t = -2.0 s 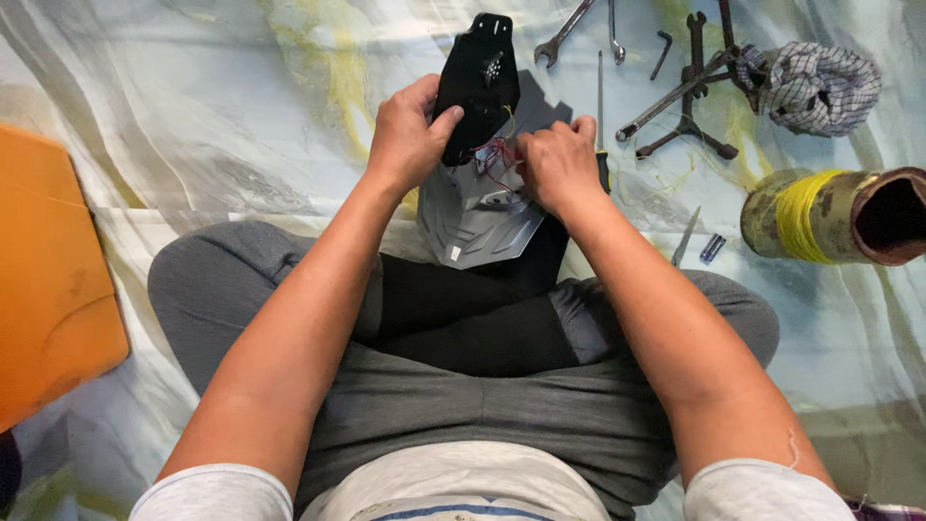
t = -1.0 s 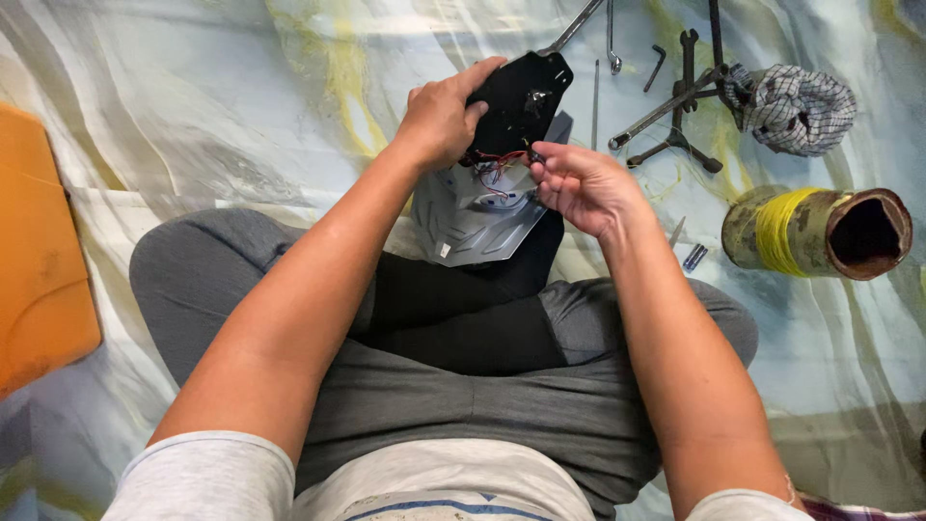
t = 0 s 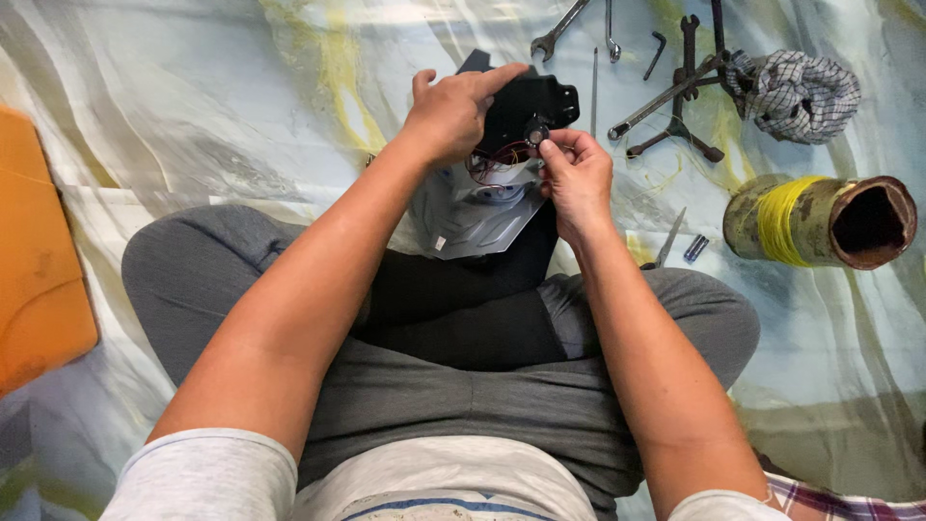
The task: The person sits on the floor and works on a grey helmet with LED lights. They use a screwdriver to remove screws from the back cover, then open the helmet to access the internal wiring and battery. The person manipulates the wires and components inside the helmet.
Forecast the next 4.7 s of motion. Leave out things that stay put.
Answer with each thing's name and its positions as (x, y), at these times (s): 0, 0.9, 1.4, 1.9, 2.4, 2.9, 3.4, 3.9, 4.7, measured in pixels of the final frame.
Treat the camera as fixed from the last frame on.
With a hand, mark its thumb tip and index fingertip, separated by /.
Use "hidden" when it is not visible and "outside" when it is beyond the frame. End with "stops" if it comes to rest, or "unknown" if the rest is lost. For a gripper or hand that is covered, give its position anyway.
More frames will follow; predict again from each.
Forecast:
grey helmet shell: (475, 178) (475, 178) (475, 178) (475, 178) (475, 178) (475, 178) (475, 178) (435, 159) (414, 172)
black plastic back cover: (518, 114) (521, 115) (517, 119) (515, 121) (513, 124) (514, 142) (516, 139) (530, 149) (516, 178)
small round wired speaker: (537, 137) (538, 136) (533, 141) (530, 142) (525, 147) (517, 164) (523, 164) (528, 177) (506, 203)
left hand: (481, 101)/(522, 65) (497, 89)/(527, 74) (493, 94)/(526, 80) (477, 97)/(522, 83) (485, 93)/(522, 88) (501, 100)/(508, 92) (459, 125)/(455, 123) (511, 253)/(490, 215) (469, 229)/(461, 226)
right hand: (543, 142)/(545, 139) (545, 143)/(547, 145) (541, 146)/(543, 149) (539, 146)/(538, 152) (538, 154)/(572, 133) (533, 166)/(546, 141) (549, 166)/(551, 156) (552, 179)/(561, 175) (525, 215)/(531, 213)

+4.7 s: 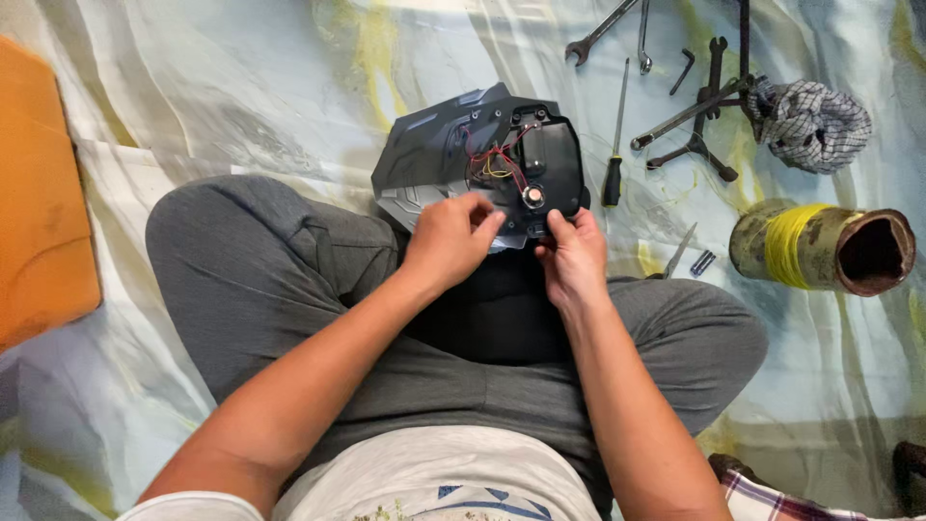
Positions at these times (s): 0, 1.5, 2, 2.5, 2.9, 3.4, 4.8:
black plastic back cover: (547, 171) (537, 182) (537, 180) (528, 187) stops
small round wired speaker: (534, 195) (526, 206) (525, 206) (517, 212) stops
left hand: (499, 220)/(489, 216) (503, 213)/(501, 200) (506, 215)/(502, 200) (500, 216)/(498, 199) stops
right hand: (553, 210)/(557, 208) (515, 220)/(538, 197) (523, 219)/(534, 200) (540, 215)/(567, 180) (536, 213)/(548, 193) (521, 205)/(536, 195) (521, 220)/(535, 194)

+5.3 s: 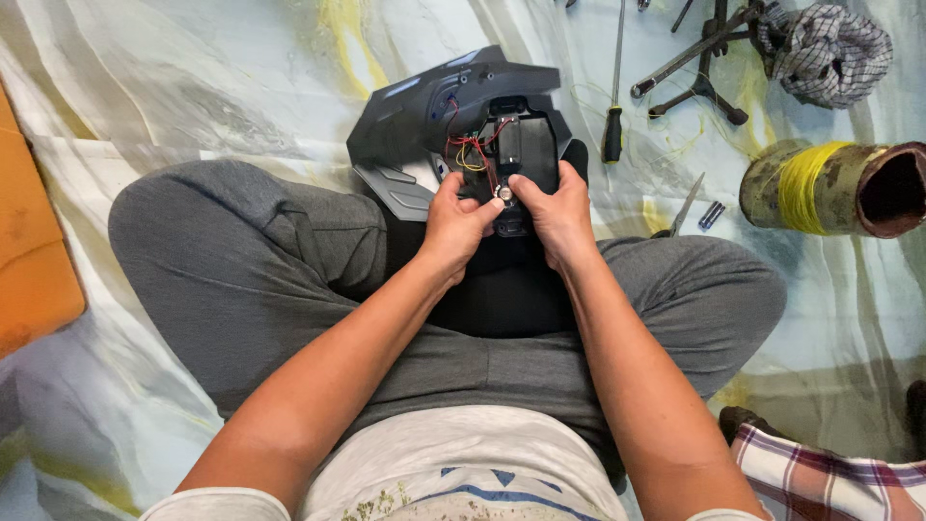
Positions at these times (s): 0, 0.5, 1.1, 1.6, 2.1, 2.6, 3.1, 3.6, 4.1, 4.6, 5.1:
right hand: (513, 178)/(529, 174) (526, 193)/(533, 179) (525, 195)/(525, 160) (514, 189)/(517, 186) (520, 177)/(515, 180) (518, 194)/(518, 185) (517, 195)/(518, 189) (517, 194)/(517, 184) (512, 203)/(546, 135) (527, 195)/(548, 163) (512, 199)/(517, 188)

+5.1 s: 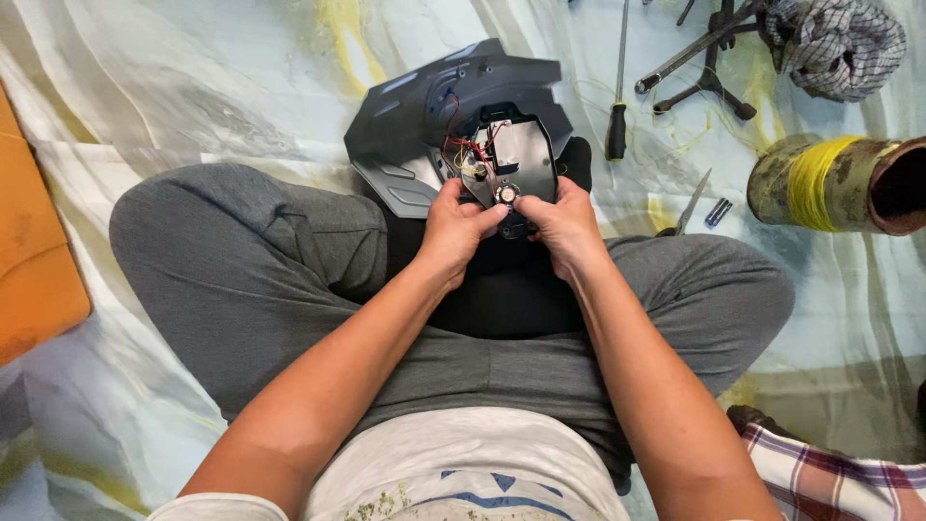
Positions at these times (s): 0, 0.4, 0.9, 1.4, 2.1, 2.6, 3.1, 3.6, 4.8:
right hand: (515, 200)/(520, 190) (513, 200)/(514, 185) (519, 204)/(520, 192) (516, 204)/(519, 192) (516, 202)/(520, 193) (516, 191)/(523, 182) (517, 190)/(521, 181) (518, 189)/(520, 181) (534, 177)/(565, 149)

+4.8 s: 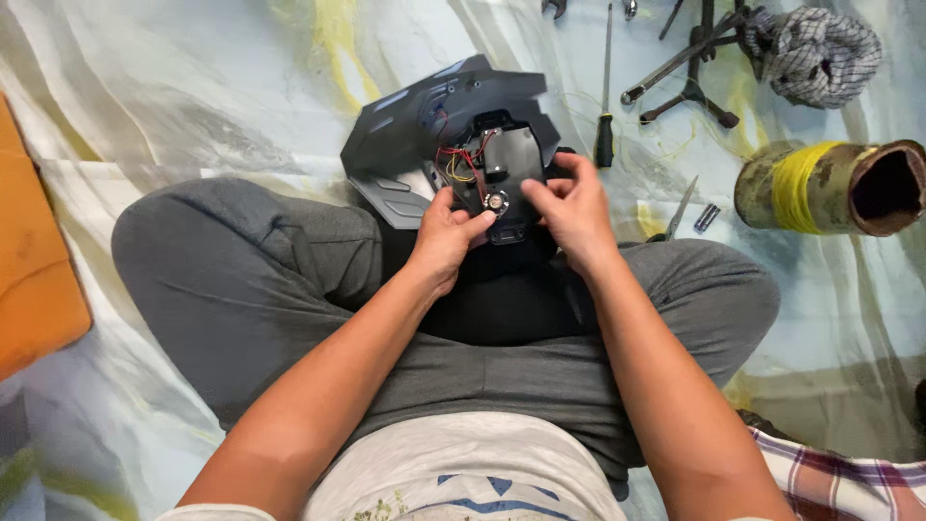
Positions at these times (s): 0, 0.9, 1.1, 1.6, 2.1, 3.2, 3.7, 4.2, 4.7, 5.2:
left hand: (492, 215)/(479, 187) (489, 211)/(479, 194) (485, 204)/(484, 200) (478, 200)/(485, 195) (492, 215)/(487, 198) (490, 216)/(485, 199) (487, 214)/(487, 197) (490, 219)/(484, 195) (490, 217)/(488, 190) (479, 202)/(478, 202)
right hand: (525, 185)/(555, 157) (516, 190)/(523, 176) (517, 205)/(513, 188) (512, 201)/(511, 184) (504, 208)/(508, 197) (500, 193)/(499, 195) (503, 205)/(502, 192) (502, 197)/(504, 200) (501, 193)/(502, 197) (517, 202)/(501, 191)

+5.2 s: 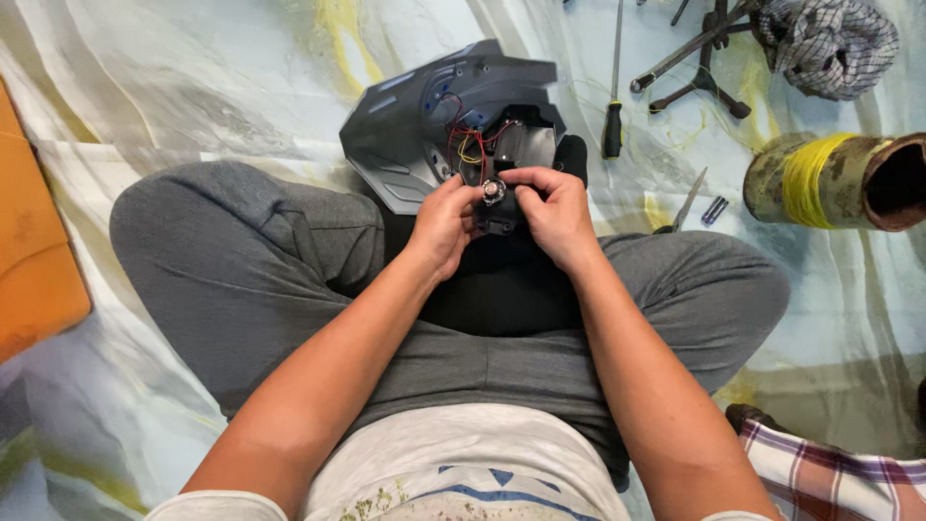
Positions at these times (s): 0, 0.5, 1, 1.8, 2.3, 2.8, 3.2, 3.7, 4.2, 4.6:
left hand: (480, 189)/(480, 189) (486, 199)/(486, 169) (488, 203)/(489, 172) (487, 201)/(489, 175) (491, 195)/(493, 180) (491, 194)/(487, 172) (495, 200)/(476, 174) (496, 204)/(471, 172) (493, 206)/(486, 165) (491, 203)/(480, 170)
right hand: (520, 189)/(504, 178) (504, 192)/(517, 178) (497, 194)/(505, 186) (515, 179)/(527, 179) (545, 176)/(567, 168) (495, 218)/(504, 183) (505, 205)/(506, 181) (513, 189)/(509, 185) (505, 202)/(507, 186) (512, 205)/(506, 185)

